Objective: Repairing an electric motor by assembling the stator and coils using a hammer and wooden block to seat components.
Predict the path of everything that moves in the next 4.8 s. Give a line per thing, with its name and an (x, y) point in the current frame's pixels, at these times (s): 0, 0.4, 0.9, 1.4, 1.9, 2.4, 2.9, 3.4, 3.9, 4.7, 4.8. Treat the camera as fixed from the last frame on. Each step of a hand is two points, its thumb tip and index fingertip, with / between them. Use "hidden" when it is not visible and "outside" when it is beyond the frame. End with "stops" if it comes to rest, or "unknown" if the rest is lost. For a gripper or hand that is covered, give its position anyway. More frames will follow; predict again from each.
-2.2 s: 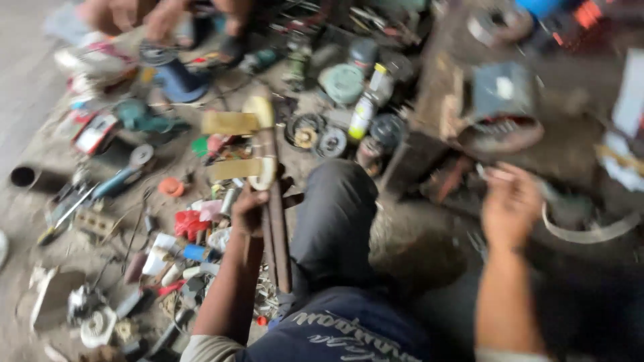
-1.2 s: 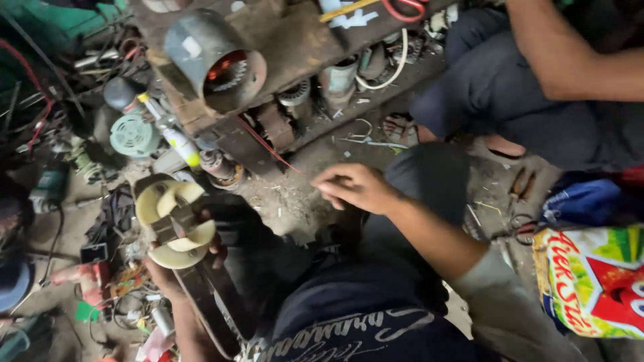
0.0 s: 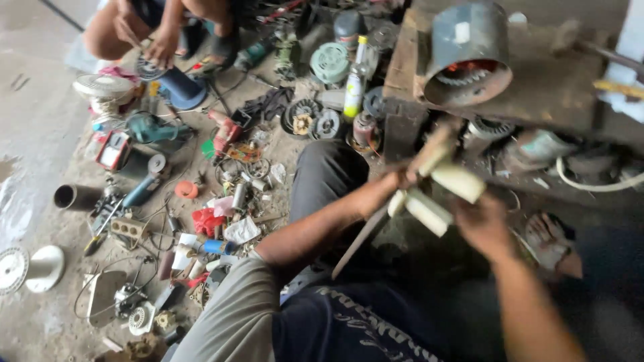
wooden coil winding jig with cream plastic formers: (418, 186) (419, 195) (422, 179) (402, 161) (408, 191) (404, 162) (403, 186) (397, 173) (427, 176) (411, 170) (414, 182)
copper winding wire: hidden hidden (393, 154) hidden hidden hidden (402, 204) (420, 194) (438, 184) (421, 190) (424, 201)
left hand: (410, 180)/(426, 179) (431, 188)/(421, 172) (421, 172)/(430, 162) (409, 160)/(404, 143) (410, 183)/(418, 168) (413, 169)/(418, 160) (390, 179)/(394, 161) (401, 178)/(401, 170) (413, 179)/(425, 165) (411, 177)/(407, 153) (406, 183)/(407, 165)
right hand: (461, 212)/(457, 199) (473, 175)/(464, 176) (446, 194)/(444, 198) (394, 242)/(392, 242) (459, 193)/(450, 185) (405, 232)/(396, 230) (454, 195)/(443, 188) (411, 243)/(401, 239) (446, 228)/(441, 202) (452, 212)/(443, 211) (493, 173)/(486, 167)

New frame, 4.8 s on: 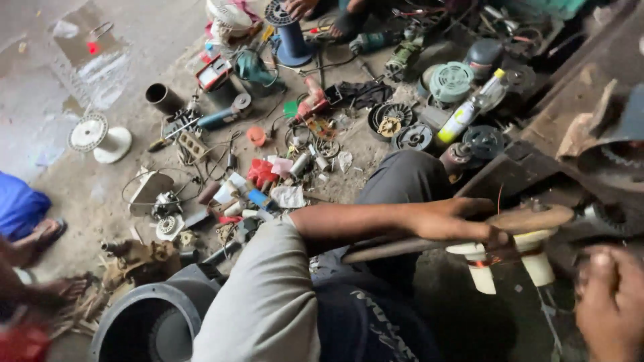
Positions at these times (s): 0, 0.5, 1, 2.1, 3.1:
wooden coil winding jig with cream plastic formers: (493, 239) (500, 211) (494, 237) (491, 227) (476, 241)
copper winding wire: (483, 262) (500, 231) (490, 258) (503, 247) (474, 264)
left hand: (495, 237)/(487, 219) (492, 219)/(492, 204) (489, 233)/(490, 217) (495, 225)/(503, 209) (478, 241)/(486, 223)
right hand: (565, 274)/(560, 264) (453, 295)/(443, 279) (529, 266)/(532, 245) (547, 265)/(540, 252) (524, 281)/(524, 268)

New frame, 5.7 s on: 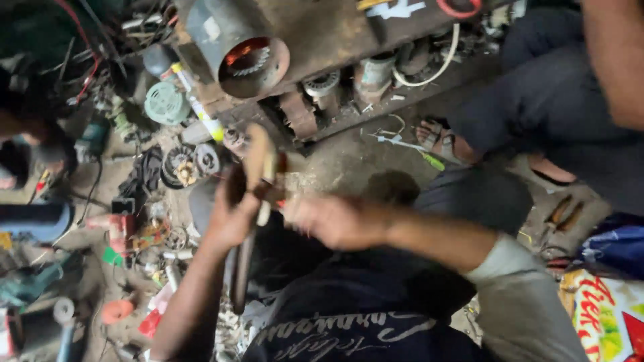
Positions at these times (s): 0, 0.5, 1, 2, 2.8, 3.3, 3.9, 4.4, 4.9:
wooden coil winding jig with cream plastic formers: (257, 191) (266, 180) (276, 188) (278, 186) (283, 181) (258, 164) (258, 177) (271, 188) (258, 179)
copper winding wire: (281, 181) (288, 171) (291, 193) (313, 194) (324, 160) (306, 162) (283, 165) (289, 184) (282, 164)
left hand: (262, 182)/(264, 172) (254, 180)/(263, 165) (273, 195)/(263, 170) (275, 197)/(270, 171) (259, 197)/(271, 162) (270, 182)/(255, 167) (258, 175)/(265, 160) (266, 193)/(262, 168) (258, 183)/(257, 165)
right hand: (307, 216)/(299, 215) (328, 169)/(318, 151) (319, 195)/(314, 199) (352, 169)/(348, 172) (343, 138)/(345, 134) (349, 212)/(344, 216) (304, 203)/(300, 204) (315, 179)/(307, 180) (319, 213)/(314, 200)

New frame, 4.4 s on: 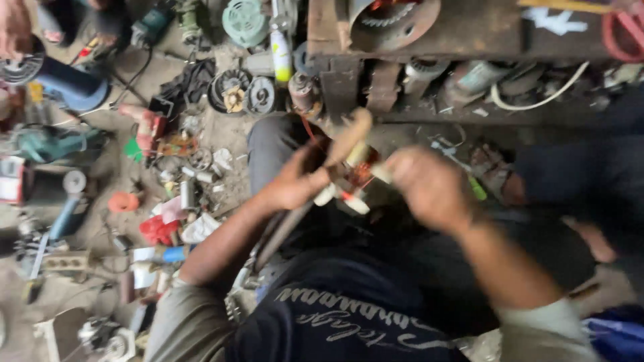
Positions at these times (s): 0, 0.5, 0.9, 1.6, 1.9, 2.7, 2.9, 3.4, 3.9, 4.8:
wooden coil winding jig with cream plastic formers: (340, 169) (333, 154) (342, 160) (338, 154) (332, 140) (345, 172) (333, 148) (348, 167) (327, 147) (342, 158)
copper winding wire: (360, 174) (358, 150) (362, 169) (359, 169) (361, 143) (365, 181) (354, 155) (372, 170) (349, 158) (368, 160)
left hand: (335, 172)/(337, 145) (336, 160)/(336, 140) (343, 169)/(336, 150) (338, 169)/(329, 140) (335, 152)/(327, 128) (334, 173)/(335, 145) (331, 159)/(325, 143) (331, 167)/(340, 147) (327, 163)/(318, 138) (327, 161)/(334, 147)
right hand: (389, 181)/(380, 178) (367, 212)/(365, 196) (374, 206)/(367, 208) (396, 179)/(388, 177) (369, 215)/(359, 214) (400, 159)/(392, 152) (366, 221)/(357, 220) (396, 161)/(394, 152) (370, 217)/(363, 216) (368, 191)/(367, 179)

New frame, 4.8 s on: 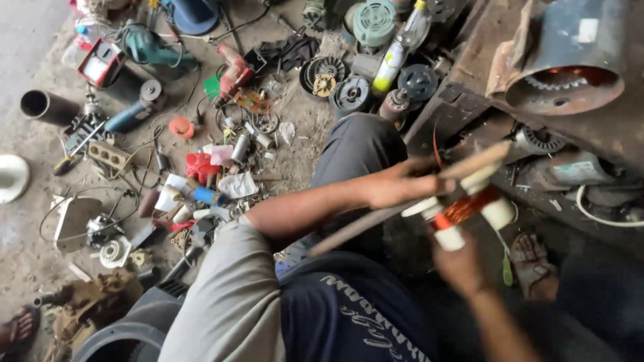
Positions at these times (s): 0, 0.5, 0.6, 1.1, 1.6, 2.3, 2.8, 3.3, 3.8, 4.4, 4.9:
wooden coil winding jig with cream plastic formers: (451, 193) (449, 179) (450, 198) (453, 176) (438, 198) (440, 201) (429, 174) (444, 200) (459, 185) (456, 214) (448, 170)
copper winding wire: (466, 207) (457, 199) (458, 220) (476, 192) (456, 212) (456, 212) (448, 183) (458, 218) (469, 200) (459, 237) (466, 186)
left hand: (444, 188)/(441, 177) (447, 193)/(437, 161) (446, 201)/(444, 175) (444, 188)/(441, 153) (443, 201)/(446, 180) (451, 196)/(452, 184) (438, 175)/(442, 156) (449, 205)/(452, 184) (466, 187)/(470, 173) (450, 209)/(457, 190) (451, 175)/(453, 157)
right hand: (440, 233)/(442, 221) (455, 256)/(443, 247) (512, 226)/(507, 215) (431, 242)/(425, 235) (482, 229)/(476, 220) (484, 231)/(484, 223) (424, 244)/(419, 235) (483, 240)/(479, 228) (460, 234)/(455, 222) (498, 237)/(496, 226) (428, 249)/(416, 241)

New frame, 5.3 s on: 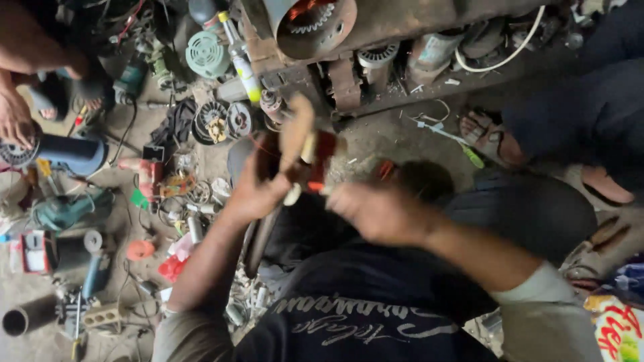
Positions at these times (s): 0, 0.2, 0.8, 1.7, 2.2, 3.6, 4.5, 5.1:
wooden coil winding jig with cream plastic formers: (292, 163) (288, 158) (303, 155) (302, 161) (301, 151) (305, 152) (316, 165) (322, 167)
copper winding wire: (321, 161) (317, 152) (333, 158) (329, 160) (329, 147) (332, 148) (345, 167) (346, 172)
left hand: (301, 169)/(297, 136) (289, 159)/(294, 136) (298, 164)/(307, 137) (309, 171)/(307, 141) (303, 160)/(309, 137) (306, 154)/(310, 136) (306, 168)/(314, 151) (321, 173)/(324, 147)
right hand: (344, 209)/(333, 207) (345, 209)/(338, 208) (357, 176)/(351, 166) (354, 190)/(343, 182) (352, 198)/(344, 204) (344, 234)/(331, 228) (365, 176)/(366, 161) (382, 149)/(374, 142)

